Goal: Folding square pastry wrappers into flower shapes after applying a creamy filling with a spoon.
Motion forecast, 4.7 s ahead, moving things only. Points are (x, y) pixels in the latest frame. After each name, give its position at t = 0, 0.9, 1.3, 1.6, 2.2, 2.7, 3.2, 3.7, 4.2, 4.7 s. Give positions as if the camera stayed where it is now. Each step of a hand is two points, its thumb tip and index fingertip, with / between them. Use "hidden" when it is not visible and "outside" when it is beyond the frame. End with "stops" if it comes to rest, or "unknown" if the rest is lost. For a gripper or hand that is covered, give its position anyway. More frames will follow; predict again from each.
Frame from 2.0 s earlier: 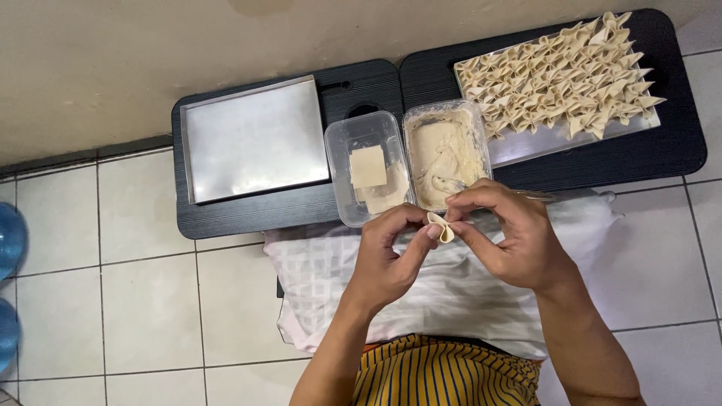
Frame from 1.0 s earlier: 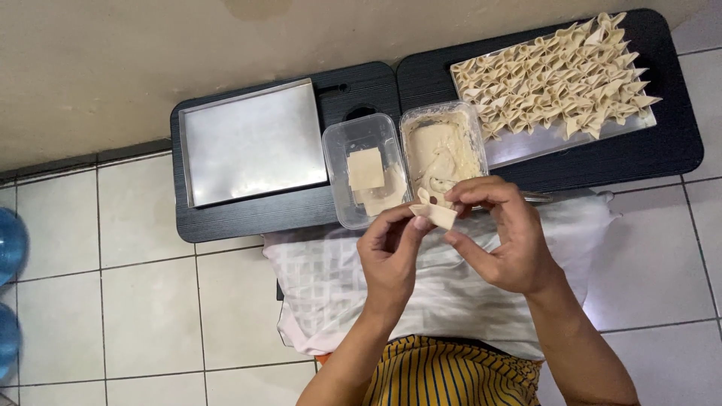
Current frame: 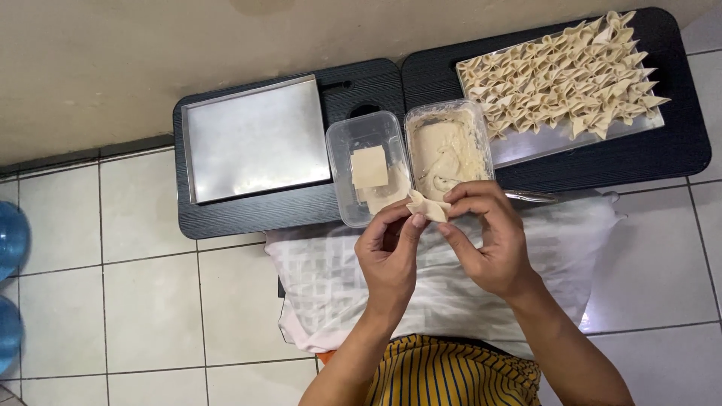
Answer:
flower-folded pastry wrapper: (429, 208) (426, 211) (428, 216) (424, 215) (421, 219) (421, 222) (420, 225) (425, 230) (424, 233) (424, 237)
left hand: (421, 217)/(419, 210) (419, 218)/(416, 213) (424, 223)/(419, 216) (424, 224)/(420, 216) (418, 226)/(415, 220) (419, 230)/(416, 223) (425, 233)/(420, 224) (422, 234)/(418, 223) (425, 237)/(417, 228) (425, 240)/(418, 233)
right hand: (437, 221)/(449, 215) (441, 221)/(442, 215) (441, 226)/(441, 208) (438, 226)/(432, 220) (441, 228)/(431, 224) (432, 221)/(432, 217) (431, 216)/(433, 216) (427, 224)/(435, 218) (428, 231)/(440, 220) (427, 233)/(440, 222)

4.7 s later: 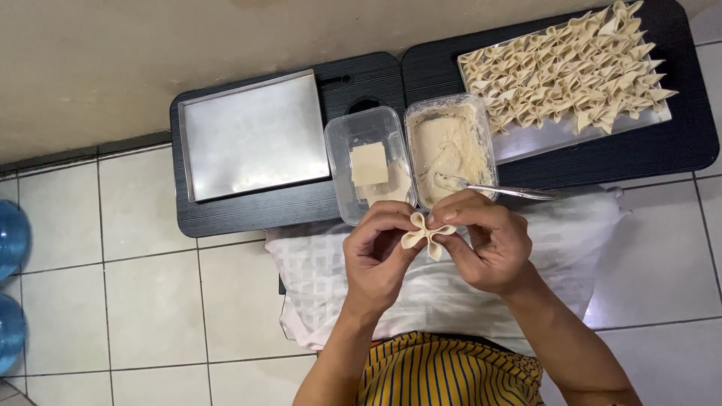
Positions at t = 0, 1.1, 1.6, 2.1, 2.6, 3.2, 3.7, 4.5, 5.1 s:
flower-folded pastry wrapper: (428, 235) (431, 238) (434, 241) (434, 239) (431, 234) (440, 222) (433, 229) (430, 230) (463, 227)
left hand: (428, 238)/(421, 230) (428, 242)/(423, 231) (431, 246)/(427, 236) (431, 242)/(426, 232) (424, 229)/(424, 209) (436, 230)/(427, 213) (426, 230)/(426, 222) (425, 233)/(423, 225) (448, 228)/(453, 224)
right hand: (430, 231)/(444, 220) (432, 233)/(445, 224) (436, 235)/(451, 224) (437, 232)/(450, 221) (451, 219)/(436, 207) (453, 216)/(445, 209) (433, 230)/(437, 223) (432, 228)/(434, 225) (480, 225)/(472, 220)

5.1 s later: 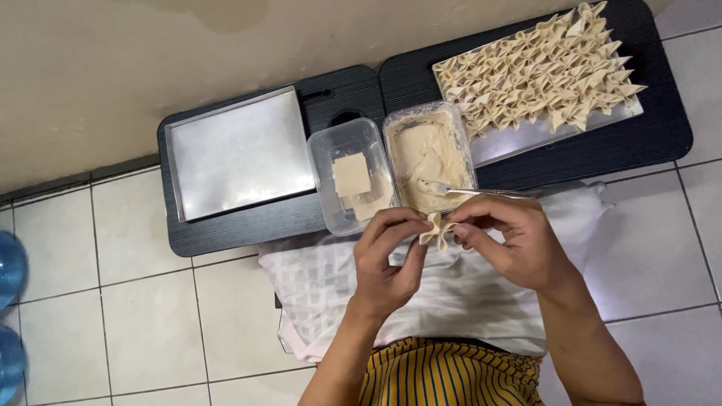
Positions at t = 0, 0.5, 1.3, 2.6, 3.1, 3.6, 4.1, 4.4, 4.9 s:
flower-folded pastry wrapper: (438, 230) (561, 134) (555, 123) stops
left hand: (426, 231)/(430, 227) (426, 244)/(432, 229) (416, 247)/(423, 236) (414, 248)/(421, 237) (414, 248)/(421, 238) (351, 212)/(347, 197) (364, 194)/(351, 181) (367, 191)/(352, 180) (347, 191)/(346, 169)
right hand: (458, 227)/(450, 222) (576, 137)/(582, 131) (567, 120)/(564, 120) (551, 149)/(552, 145) (545, 147)/(552, 137) (547, 157)/(546, 148) (496, 215)/(494, 180) (503, 213)/(496, 188) (488, 211)/(481, 192)

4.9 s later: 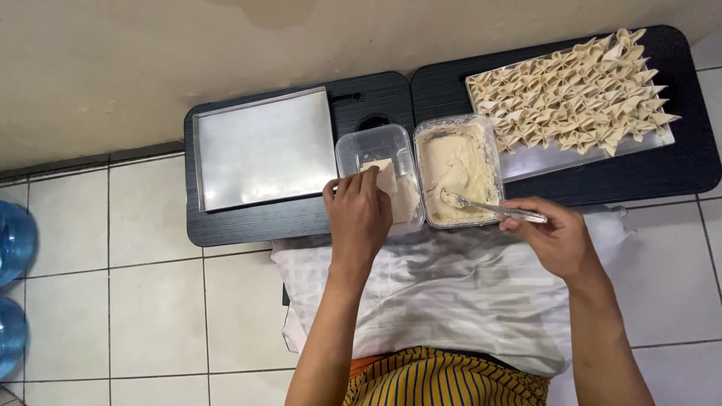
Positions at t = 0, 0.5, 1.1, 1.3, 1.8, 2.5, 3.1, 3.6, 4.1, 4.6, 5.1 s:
square pastry wrapper: (380, 176) (373, 164) (391, 201) (397, 204) (411, 205) (427, 206) (416, 201) stops
metal spoon: (493, 208) (494, 193) (509, 182) (523, 180) (556, 175) (532, 193) (511, 207) (511, 225) (506, 234) (503, 243) (500, 244)
left hand: (376, 192)/(378, 171) (365, 177)/(369, 164) (382, 199)/(384, 186) (387, 199)/(394, 191) (403, 202)/(414, 194) (411, 202)/(430, 224) (397, 203)/(423, 216) (395, 205)/(422, 218) (394, 208)/(423, 208) (385, 205)/(414, 205) (397, 206)/(411, 228)
right hand: (512, 225)/(505, 206) (502, 190)/(494, 188) (539, 166)/(522, 177) (556, 167)/(537, 176) (596, 162)/(580, 168) (569, 185)/(556, 184) (539, 215)/(529, 203) (529, 241)/(519, 232) (520, 254)/(512, 234) (517, 263)/(506, 246) (511, 269)/(500, 250)

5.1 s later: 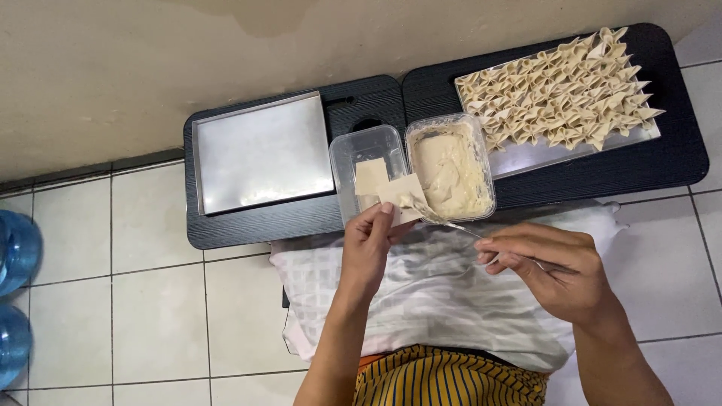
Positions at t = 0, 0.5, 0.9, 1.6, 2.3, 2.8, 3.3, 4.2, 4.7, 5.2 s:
metal spoon: (489, 239) (489, 231) (489, 228) (498, 232) (491, 233) (488, 225) (492, 224) (495, 224) (500, 230) (504, 221)
left hand: (387, 205)/(402, 226) (389, 214)/(405, 220) (388, 213)/(403, 229) (391, 212)/(408, 206) (390, 212)/(396, 233) (377, 209)/(387, 239) (388, 207)/(405, 204) (376, 209)/(399, 225) (383, 209)/(405, 221) (392, 215)/(407, 206)
right hand: (500, 263)/(487, 245) (502, 250)/(488, 226) (504, 247)/(488, 230) (512, 246)/(499, 228) (501, 254)/(494, 243) (506, 243)/(492, 231) (504, 243)/(494, 225) (516, 240)/(503, 219) (514, 244)/(502, 234) (518, 235)/(510, 217)

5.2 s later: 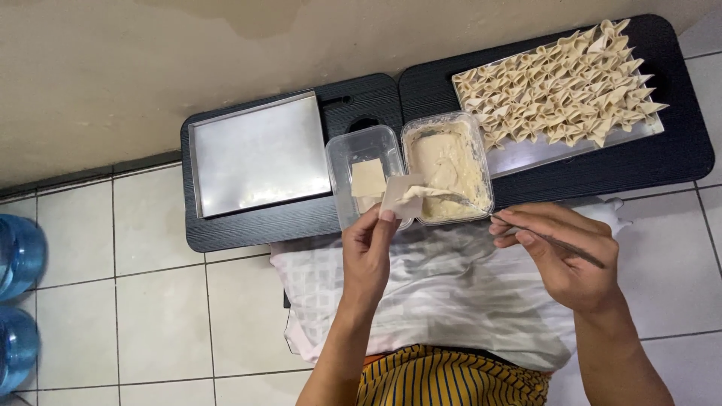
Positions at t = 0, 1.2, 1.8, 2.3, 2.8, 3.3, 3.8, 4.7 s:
square pastry wrapper: (403, 197) (411, 202) (405, 201) (423, 203) (415, 205) (415, 205) (410, 202) (421, 214)
metal spoon: (503, 221) (504, 226) (506, 231) (504, 231) (507, 229) (513, 232) stops
left hand: (390, 216)/(406, 206) (392, 213)/(407, 224) (385, 210)/(410, 225) (398, 215)/(410, 234) (394, 213)/(408, 225) (393, 214)/(410, 225) (389, 216)/(403, 241) (397, 215)/(420, 222)
right hand: (517, 235)/(509, 216) (522, 241)/(511, 221) (513, 249)/(507, 234) (521, 254)/(502, 229) (530, 249)/(512, 235) (528, 248)/(511, 231) (523, 252)/(514, 232) (529, 259)/(509, 245)

